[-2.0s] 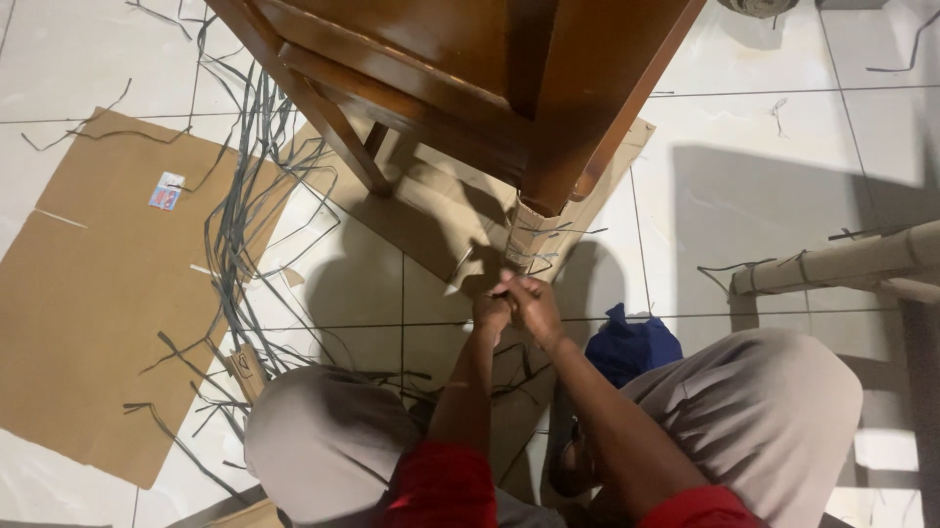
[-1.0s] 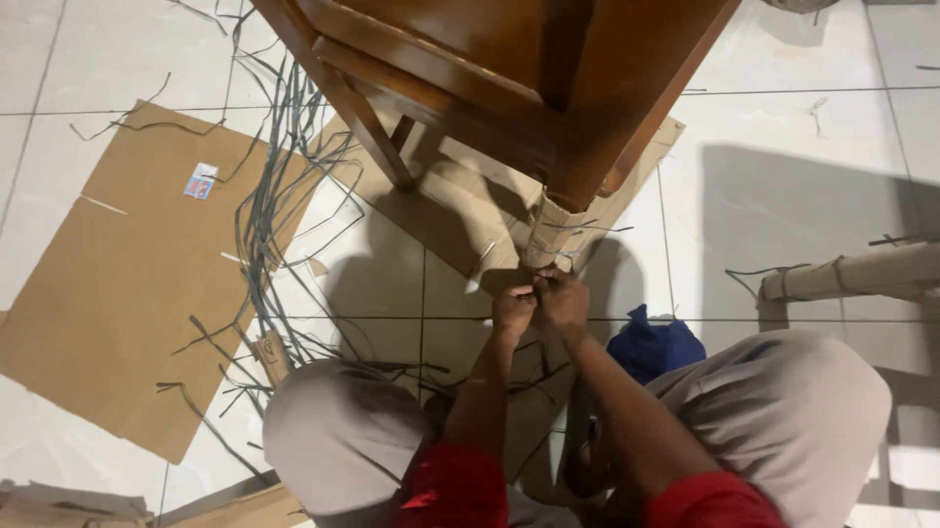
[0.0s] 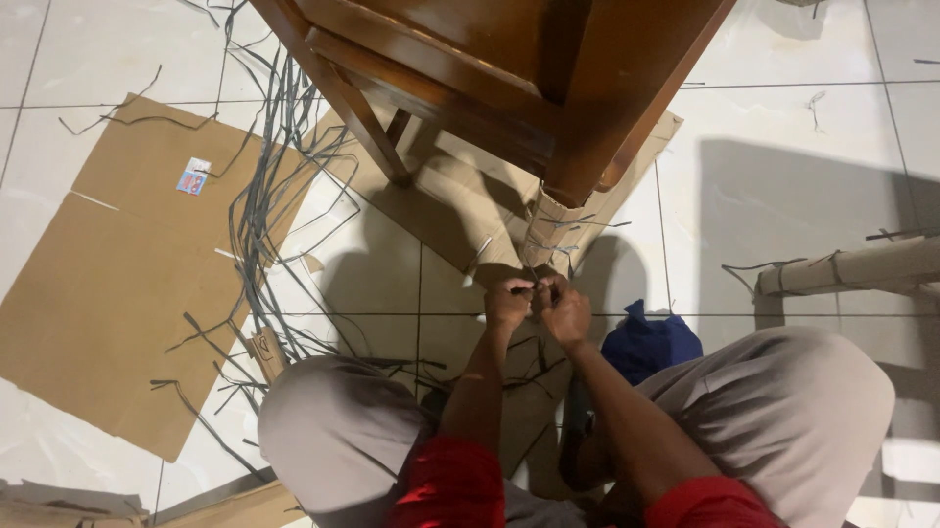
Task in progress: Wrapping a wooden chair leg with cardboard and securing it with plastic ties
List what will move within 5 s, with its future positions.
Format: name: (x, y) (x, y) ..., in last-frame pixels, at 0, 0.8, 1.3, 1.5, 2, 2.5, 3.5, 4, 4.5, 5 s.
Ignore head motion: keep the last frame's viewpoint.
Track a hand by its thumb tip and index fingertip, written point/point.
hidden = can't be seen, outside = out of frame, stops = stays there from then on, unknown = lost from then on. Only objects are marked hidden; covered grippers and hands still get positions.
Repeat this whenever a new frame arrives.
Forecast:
left hand: (526, 288)/(529, 280) (523, 270)/(522, 270) (531, 269)/(527, 270) (533, 267)/(529, 270) (534, 277)/(532, 272) (520, 278)/(522, 275) (531, 283)/(540, 289) (531, 274)/(529, 275) stops
right hand: (541, 287)/(549, 291) (542, 278)/(545, 284) (543, 277)/(545, 277) (540, 277)/(540, 277) (542, 284)/(542, 278) (547, 300)/(556, 283) (546, 304)/(549, 278) (555, 283)/(541, 284) (558, 290)/(545, 286) (563, 284)/(549, 291)

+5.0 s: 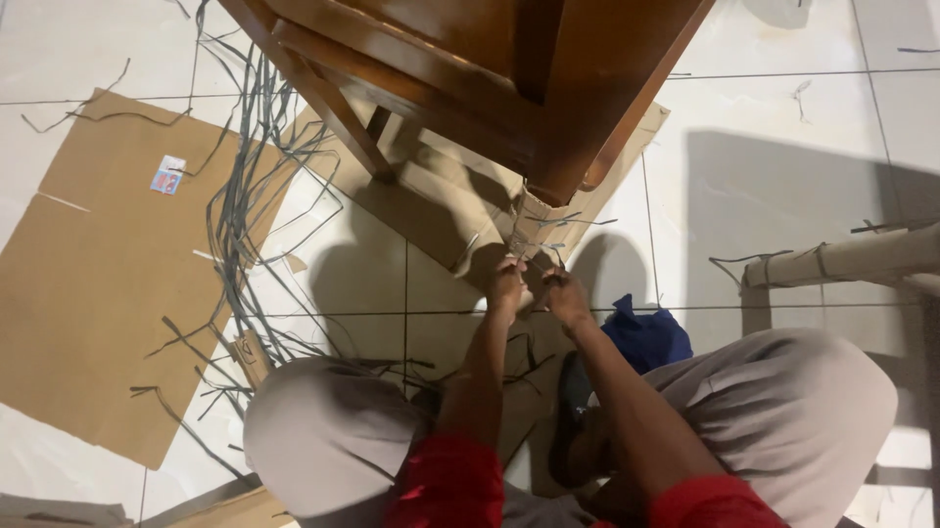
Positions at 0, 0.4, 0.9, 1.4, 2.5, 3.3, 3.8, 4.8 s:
right hand: (553, 279)/(540, 286) (540, 295)/(535, 286) (527, 298)/(524, 283) (539, 273)/(544, 269) (540, 260)/(539, 260) (530, 265)/(537, 266) (533, 269)/(538, 271) (531, 268)/(534, 264)

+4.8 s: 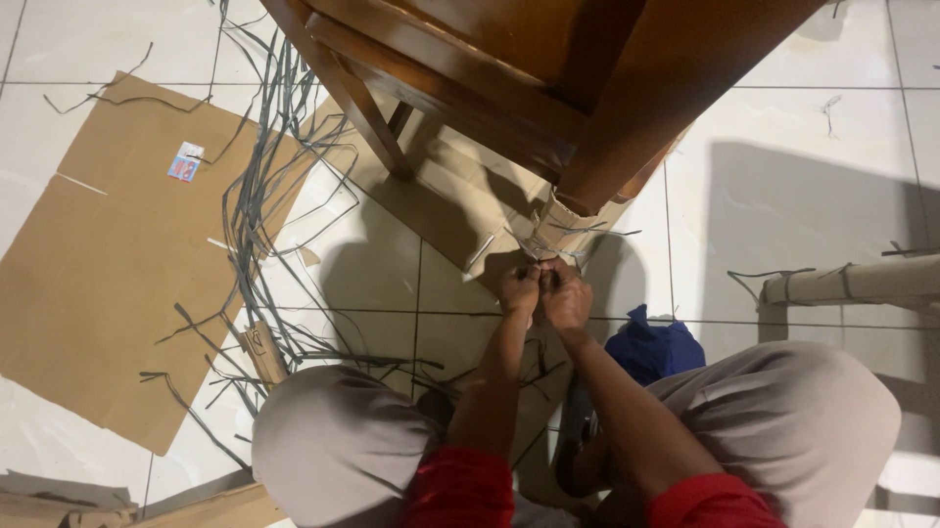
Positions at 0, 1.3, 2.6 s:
left hand: (536, 265)/(536, 271) (529, 265)/(530, 261) (493, 216)/(497, 225)
right hand: (542, 269)/(545, 266) (546, 279)/(555, 276) (599, 248)/(595, 260)

